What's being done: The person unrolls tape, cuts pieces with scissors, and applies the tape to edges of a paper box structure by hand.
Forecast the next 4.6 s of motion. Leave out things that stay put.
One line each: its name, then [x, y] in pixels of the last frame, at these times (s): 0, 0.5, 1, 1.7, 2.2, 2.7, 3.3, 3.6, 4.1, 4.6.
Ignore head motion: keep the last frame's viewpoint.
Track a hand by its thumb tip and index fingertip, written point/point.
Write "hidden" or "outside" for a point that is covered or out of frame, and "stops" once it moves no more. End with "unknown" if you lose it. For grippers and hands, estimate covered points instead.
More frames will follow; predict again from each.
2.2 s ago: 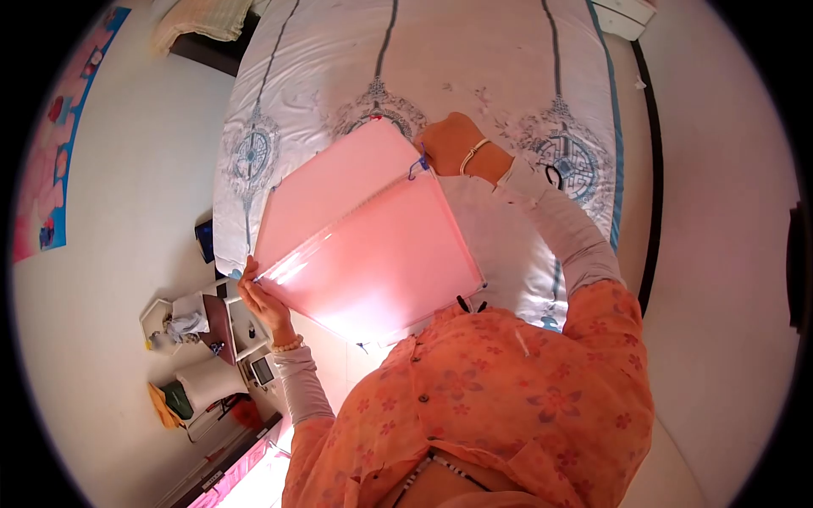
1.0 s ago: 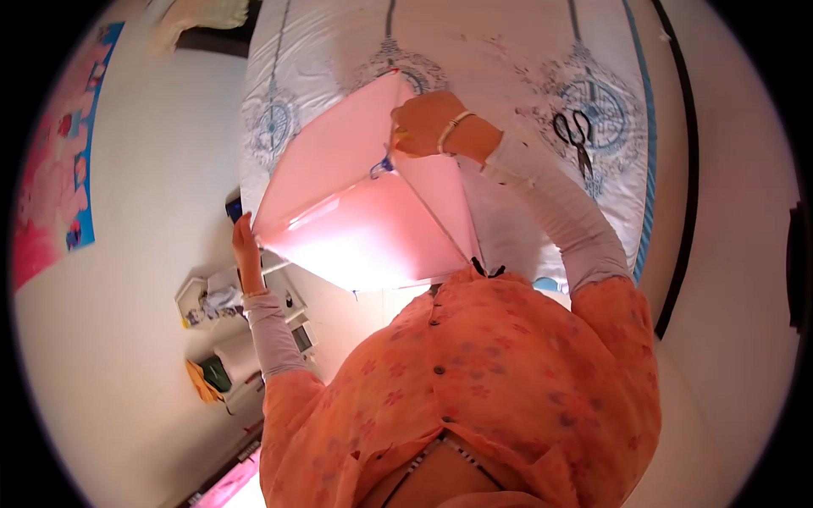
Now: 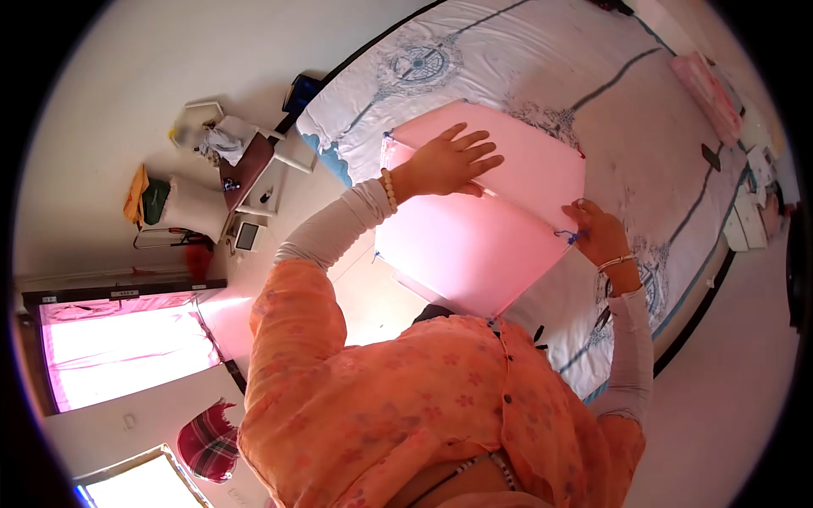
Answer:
pink paper box: [476, 212] [459, 191] [448, 192] [464, 197] [505, 214] [530, 224] [530, 232] [528, 229] [503, 223] [487, 220]
left hand: [478, 194]/[498, 159] [398, 172]/[388, 107] [378, 189]/[382, 149] [378, 184]/[377, 172] [554, 258]/[567, 246] [568, 273]/[570, 267] [566, 289]/[580, 263] [550, 270]/[572, 253] [492, 222]/[513, 173] [413, 200]/[431, 154]
right hand: [579, 231]/[568, 209] [573, 241]/[557, 220] [563, 256]/[547, 236] [574, 257]/[554, 237] [576, 249]/[567, 232] [578, 253]/[570, 238] [574, 255]/[565, 242] [571, 250]/[565, 234] [578, 240]/[569, 221] [568, 247]/[558, 228]

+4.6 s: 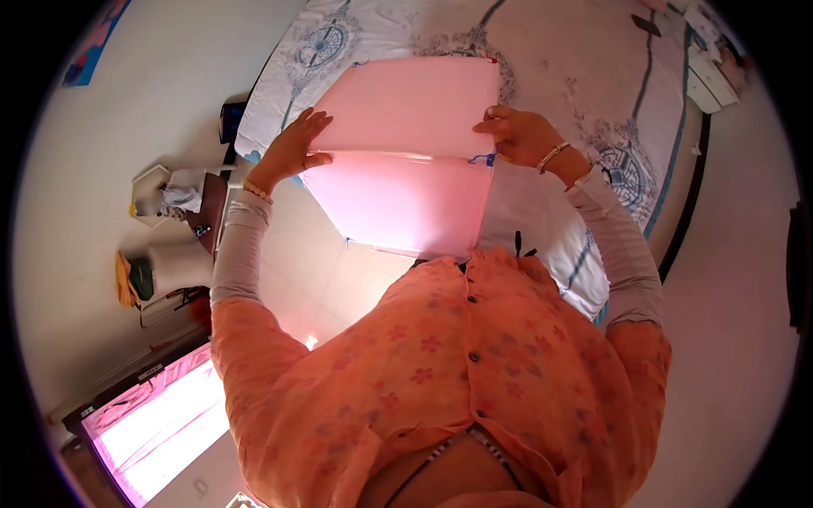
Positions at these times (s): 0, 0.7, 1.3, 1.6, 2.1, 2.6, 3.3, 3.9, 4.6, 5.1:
pink paper box: [404, 152] [402, 160] [387, 164] [386, 165] [377, 168] [382, 168] [384, 163] [380, 160] [395, 158] [429, 147]
left hand: [331, 166]/[330, 118] [431, 182]/[438, 174] [387, 190]/[393, 179] [314, 186]/[317, 173] [299, 179]/[296, 167] [322, 173]/[316, 149] [441, 171]/[455, 125] [299, 149]/[279, 108] [354, 169]/[346, 138] [490, 179]/[479, 159]
right hand: [499, 144]/[480, 129] [504, 159]/[483, 147] [497, 165]/[480, 152] [496, 164]/[478, 150] [498, 151]/[473, 138] [497, 151]/[474, 137] [503, 140]/[480, 128] [490, 140]/[472, 119] [498, 140]/[477, 124] [497, 155]/[505, 132]

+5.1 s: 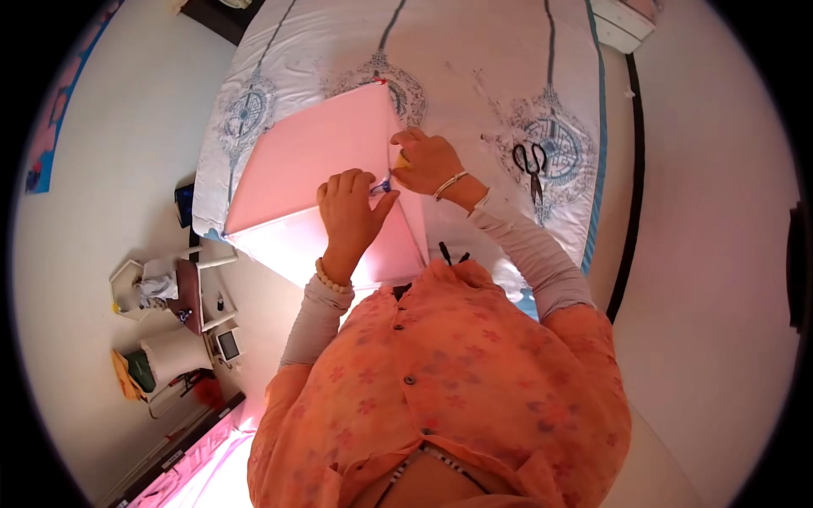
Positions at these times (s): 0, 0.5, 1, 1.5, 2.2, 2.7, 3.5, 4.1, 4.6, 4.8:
pink paper box: [330, 184] [347, 180] [356, 180] [352, 190] [343, 195] [338, 190] [329, 194] [315, 195] [305, 202] [303, 203]
yellowish tape roll: [403, 161] [409, 168] [412, 168] [390, 176] [408, 178] [389, 178] [386, 157] [396, 195] [382, 209] [379, 212]
left hand: [391, 194]/[373, 180] [388, 178]/[379, 168] [373, 193]/[366, 183] [336, 220]/[330, 208] [361, 225]/[351, 217] [360, 224]/[352, 219] [357, 235]/[352, 230] [336, 258]/[331, 254] [318, 276]/[310, 272] [314, 278]/[307, 275]
right hand: [397, 169]/[398, 146] [407, 169]/[415, 155] [420, 179]/[421, 168] [397, 199]/[395, 184] [415, 196]/[418, 188] [397, 188]/[396, 178] [393, 175]/[393, 168] [419, 214]/[419, 198] [407, 224]/[395, 208] [405, 226]/[388, 212]

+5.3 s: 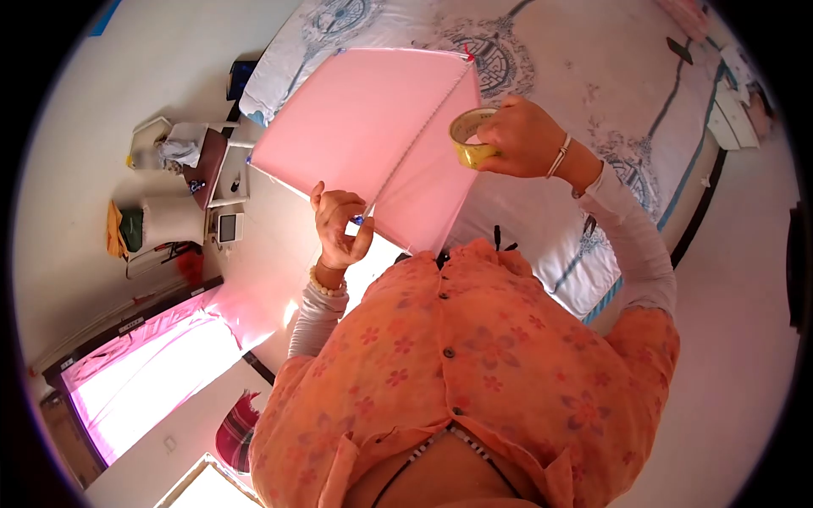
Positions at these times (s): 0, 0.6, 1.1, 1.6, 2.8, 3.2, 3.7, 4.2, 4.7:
pink paper box: [371, 146] [379, 142] [382, 137] [385, 137] [368, 131] [364, 129] [357, 129] [347, 146] [367, 155]
yellowish tape roll: [476, 137] [497, 125] [496, 88] [493, 66] [469, 46] [453, 43] [429, 42] [434, 54] [480, 72]
left hand: [369, 217]/[363, 213] [354, 218]/[348, 213] [354, 216]/[348, 210] [345, 219]/[339, 213] [344, 222]/[336, 218] [344, 223]/[335, 219] [341, 231]/[332, 226] [285, 218]/[276, 220] [312, 221]/[313, 208]
right hand: [484, 168]/[480, 144] [518, 161]/[520, 139] [506, 120]/[509, 100] [512, 95]/[514, 81] [471, 60]/[478, 45] [458, 57]/[464, 44] [445, 61]/[444, 50] [451, 74]/[450, 65] [486, 98]/[492, 93]

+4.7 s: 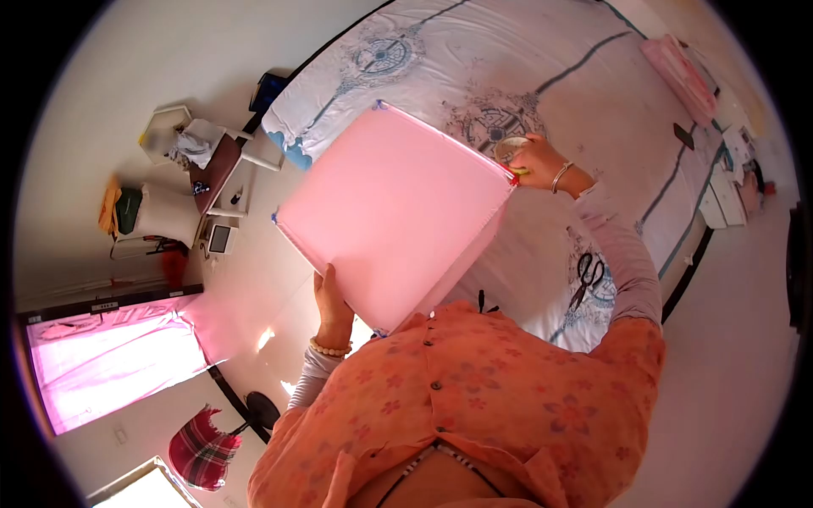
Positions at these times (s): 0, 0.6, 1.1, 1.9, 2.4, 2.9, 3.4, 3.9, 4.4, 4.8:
pink paper box: [396, 213] [467, 178] [443, 166] [441, 182] [435, 179] [438, 181] [432, 179] [431, 178] [418, 178] [423, 163]
yellowish tape roll: [512, 155] [579, 256] [528, 257] [525, 260] [528, 255] [525, 258] [525, 256] [522, 253] [526, 249] [539, 220]
left hand: [330, 265]/[331, 252] [376, 134]/[388, 128] [372, 131]/[376, 123] [478, 272]/[488, 268] [450, 276]/[462, 266] [445, 268]/[459, 257] [385, 235]/[400, 225] [352, 216]/[357, 197] [380, 194]/[349, 178] [401, 150]/[366, 138]
right hand: [513, 180]/[519, 176] [554, 267]/[563, 260] [502, 263]/[515, 260] [501, 266]/[514, 263] [503, 269]/[519, 264] [501, 270]/[515, 262] [498, 269]/[513, 261] [499, 270]/[515, 262] [509, 236]/[525, 227] [516, 205]/[534, 200]

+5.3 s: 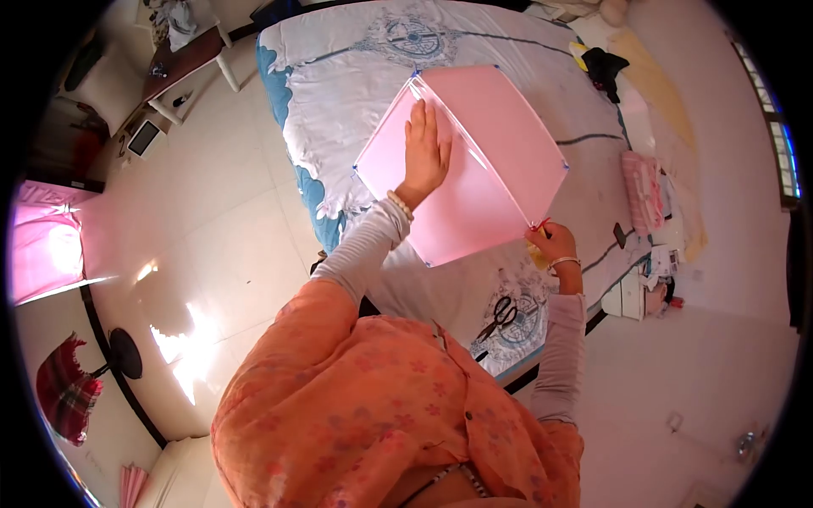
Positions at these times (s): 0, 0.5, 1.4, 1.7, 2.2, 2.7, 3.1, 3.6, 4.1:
pink paper box: [464, 163] [463, 159] [478, 150] [478, 150] [478, 160] [477, 179] [476, 185] stops
yellowish tape roll: [537, 254] [528, 249] [537, 234] [532, 232] [504, 246] [470, 279] [472, 291] [479, 299] [479, 286]
left hand: [454, 141]/[435, 108] [446, 100]/[420, 74] [513, 197]/[503, 160] [510, 228]/[522, 198] [499, 220]/[515, 202] [448, 266]/[464, 245] [440, 271]/[457, 253] stops
right hand: [527, 232]/[536, 238] [516, 228]/[526, 230] [526, 212]/[533, 214] [524, 212]/[529, 213] [498, 227]/[502, 228] [465, 304]/[472, 295] [461, 311]/[469, 309] [476, 319]/[476, 321] [475, 304]/[475, 304]

